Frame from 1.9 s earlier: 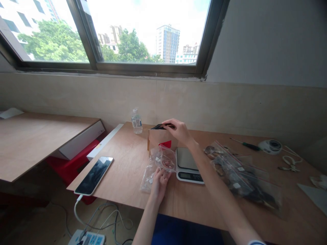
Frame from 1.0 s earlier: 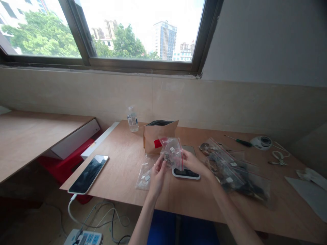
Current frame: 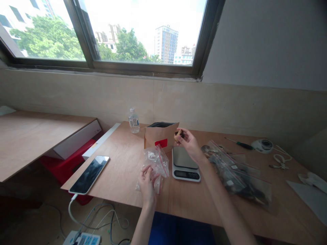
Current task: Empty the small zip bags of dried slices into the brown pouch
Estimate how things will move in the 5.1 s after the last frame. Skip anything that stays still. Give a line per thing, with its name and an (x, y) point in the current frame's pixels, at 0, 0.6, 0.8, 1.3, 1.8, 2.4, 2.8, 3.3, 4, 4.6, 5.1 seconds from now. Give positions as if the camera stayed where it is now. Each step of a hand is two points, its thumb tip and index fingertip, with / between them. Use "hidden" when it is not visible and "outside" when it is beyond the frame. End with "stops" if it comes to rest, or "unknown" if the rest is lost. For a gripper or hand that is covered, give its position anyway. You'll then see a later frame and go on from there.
clear zip bag: (156, 162) (154, 165) (157, 165) (169, 163) (164, 178) (152, 172) (152, 173) (156, 173) stops
clear zip bag: (226, 173) (226, 173) (226, 173) (226, 173) (226, 173) (226, 173) (224, 174) (192, 166) (177, 170) (177, 170) (182, 174)
bunch of dried slices: (178, 137) (155, 123) hidden hidden hidden hidden hidden hidden hidden hidden hidden
left hand: (151, 167)/(150, 166) (148, 170)/(146, 169) (151, 169)/(149, 168) (160, 170)/(160, 168) (153, 163)/(156, 164) (145, 159)/(140, 155) (163, 173)/(159, 164) (184, 169)/(186, 175) (176, 171)/(175, 179) (174, 171)/(175, 178) (178, 173)/(177, 182)
right hand: (177, 136)/(177, 129) (155, 127)/(152, 123) (164, 131)/(160, 126) (173, 149)/(171, 152) (172, 153)/(168, 161) (223, 168)/(224, 167) (226, 171)/(226, 171) (187, 175)/(182, 175) (179, 179)/(174, 174) (178, 178)/(172, 173) (181, 178)/(176, 183)

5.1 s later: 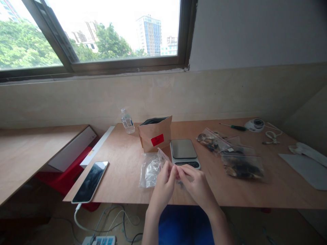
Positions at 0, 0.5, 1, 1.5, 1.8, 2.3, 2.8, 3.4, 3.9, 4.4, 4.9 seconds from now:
clear zip bag: (174, 167) (177, 170) (179, 170) (178, 168) (179, 165) (178, 153) (160, 147) (158, 150) (156, 151) stops
bunch of dried slices: hidden hidden hidden hidden hidden hidden hidden hidden (161, 155) (163, 151) (159, 115)
left hand: (176, 166)/(176, 174) (178, 168)/(179, 175) (178, 165)/(176, 176) (177, 165)/(176, 175) (180, 166)/(178, 176) (164, 162)/(172, 157) (154, 161)/(160, 162) (157, 159)/(157, 154) (155, 158)/(157, 155) (153, 159)/(154, 155) (151, 159)/(152, 156)
right hand: (179, 170)/(175, 175) (181, 169)/(176, 176) (180, 169)/(178, 180) (181, 168)/(178, 177) (187, 161)/(184, 166) (195, 137)/(189, 143) (175, 153)/(169, 154) (162, 163)/(154, 149) (159, 156)/(158, 154) (163, 151)/(161, 149) (157, 115)/(157, 114)

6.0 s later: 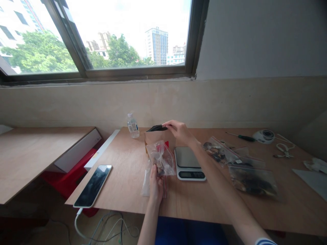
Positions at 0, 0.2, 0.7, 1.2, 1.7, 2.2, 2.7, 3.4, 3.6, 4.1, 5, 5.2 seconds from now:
bunch of dried slices: hidden hidden hidden hidden (169, 156) (168, 160) (170, 143) (166, 125) (166, 125) (168, 123) hidden hidden
left hand: (155, 166)/(157, 162) (155, 166)/(158, 162) (159, 167)/(161, 164) (165, 169)/(166, 166) (159, 167)/(161, 163) (164, 168)/(161, 160) (161, 167)/(159, 160) (161, 168)/(160, 162) (161, 168)/(160, 162) (161, 168)/(160, 162) (159, 168)/(160, 161) (162, 170)/(161, 160)
right hand: (167, 126)/(162, 126) (167, 126)/(161, 126) (169, 158)/(165, 160) (160, 164)/(158, 160) (167, 161)/(166, 158) (164, 166)/(161, 162) (170, 144)/(170, 138) (164, 127)/(161, 122) (164, 127)/(160, 122) (161, 124)/(159, 120) (175, 133)/(168, 134) (169, 153)/(166, 156)

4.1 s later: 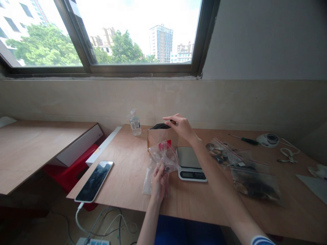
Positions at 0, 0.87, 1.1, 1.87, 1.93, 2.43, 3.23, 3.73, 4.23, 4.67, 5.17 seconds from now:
clear zip bag: (164, 157) (164, 156) (164, 154) (162, 156) (162, 155) (163, 158) (162, 154) (164, 154) (176, 157) (175, 154) (167, 172)
dark dried slice: hidden hidden hidden hidden hidden (171, 159) (173, 130) hidden hidden hidden hidden
left hand: (163, 167)/(162, 160) (161, 167)/(162, 160) (165, 169)/(164, 159) (166, 169)/(166, 165) (166, 169)/(165, 165) (163, 167)/(161, 163) (162, 168)/(159, 161) (163, 169)/(161, 164) (173, 171)/(172, 164) (163, 170)/(168, 166) (165, 173)/(162, 175)
right hand: (166, 123)/(163, 119) (180, 133)/(172, 133) (172, 152)/(169, 155) (164, 162)/(165, 161) (165, 161)/(165, 160) (166, 166)/(163, 163) (176, 131)/(174, 129) (164, 128)/(158, 127) (181, 150)/(178, 149) (186, 145)/(184, 155) (171, 166)/(169, 163)

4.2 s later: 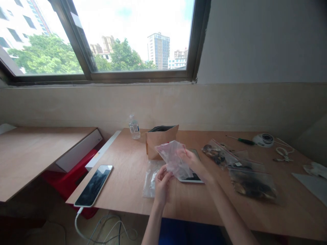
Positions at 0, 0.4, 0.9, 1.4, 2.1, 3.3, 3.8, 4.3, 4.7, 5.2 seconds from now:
clear zip bag: (174, 159) (173, 156) (165, 174) (156, 177) (157, 177) (153, 179) stops
clear zip bag: (253, 184) (253, 184) (253, 184) (253, 184) (256, 184) (194, 179) (196, 165) (176, 166) (167, 163) (162, 164)
bunch of dried slices: hidden hidden hidden hidden hidden hidden (194, 168) (173, 174) (168, 164) (169, 160)
left hand: (171, 172)/(170, 165) (161, 172)/(166, 167) (163, 174)/(160, 177) (149, 176)/(137, 171) (167, 178)/(169, 171) (199, 183)/(202, 196) (178, 174)/(182, 166) (165, 169)/(165, 158) (159, 165)/(160, 157) (152, 165)/(155, 159)
right hand: (178, 151)/(175, 151) (183, 146)/(181, 157) (169, 167)/(167, 165) (233, 165)/(231, 160) (264, 177)/(267, 182) (207, 177)/(206, 180) (215, 160)/(210, 162) (186, 168)/(179, 163) (167, 167)/(162, 159) (171, 157)/(169, 155)

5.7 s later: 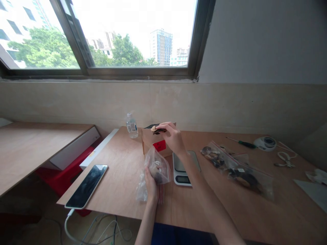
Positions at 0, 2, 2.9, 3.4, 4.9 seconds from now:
clear zip bag: (157, 165) (164, 160) (166, 162) (166, 167) (148, 176)
bunch of dried slices: (158, 129) (149, 128) stops
bunch of dried slices: (156, 170) hidden (163, 171) (162, 174) (162, 126)
right hand: (160, 130)/(156, 129) (174, 157)/(170, 155) (166, 173)/(162, 161) (166, 162)/(166, 161) (167, 125)/(166, 125)

